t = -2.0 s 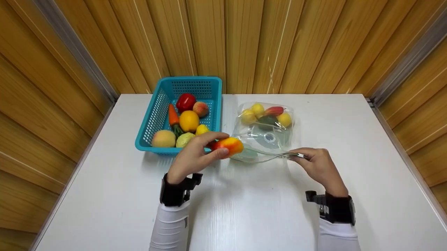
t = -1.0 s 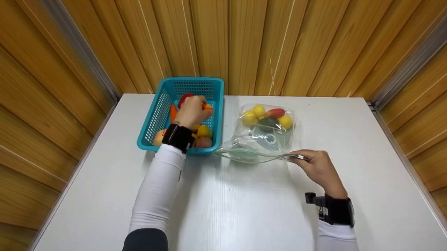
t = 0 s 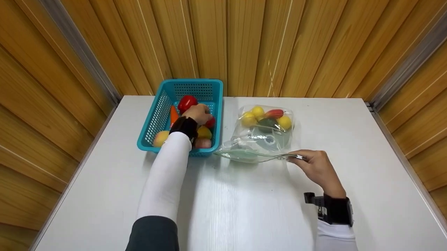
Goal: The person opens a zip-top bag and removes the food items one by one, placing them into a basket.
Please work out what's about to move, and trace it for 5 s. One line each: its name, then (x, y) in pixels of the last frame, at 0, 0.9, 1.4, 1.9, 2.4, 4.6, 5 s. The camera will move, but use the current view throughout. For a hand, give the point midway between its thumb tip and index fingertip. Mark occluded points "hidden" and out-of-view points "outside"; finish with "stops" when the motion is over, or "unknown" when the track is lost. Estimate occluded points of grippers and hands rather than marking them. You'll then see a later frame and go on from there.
left hand: (215, 118) (243, 135) (258, 162) (255, 170) (251, 164) unknown

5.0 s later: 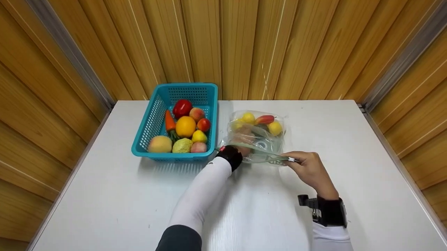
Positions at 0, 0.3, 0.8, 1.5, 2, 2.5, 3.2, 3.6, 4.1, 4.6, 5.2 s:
yellow pear: (240, 124) (237, 123) hidden hidden (254, 144) (250, 147) (246, 155) (246, 158) (248, 164) (246, 165) (232, 138)

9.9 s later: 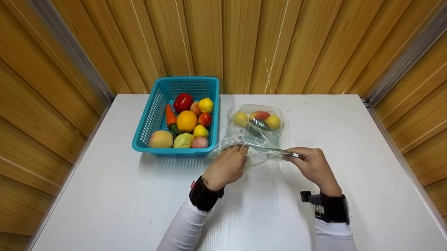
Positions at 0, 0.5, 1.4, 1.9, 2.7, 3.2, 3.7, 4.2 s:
dark green avocado: (257, 125) (257, 125) (260, 126) hidden hidden hidden (249, 142) (242, 148)
left hand: (250, 156) (258, 143) (270, 130) (268, 129) (259, 138) (259, 141) (258, 143) (249, 152)

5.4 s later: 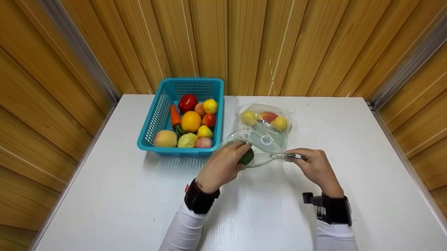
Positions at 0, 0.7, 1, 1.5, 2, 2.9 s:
dark green avocado: (244, 155) (240, 155) (234, 148) (207, 125) (187, 113) (175, 120)
left hand: (252, 159) (250, 158) (243, 151) (216, 126) (193, 114) (181, 122)

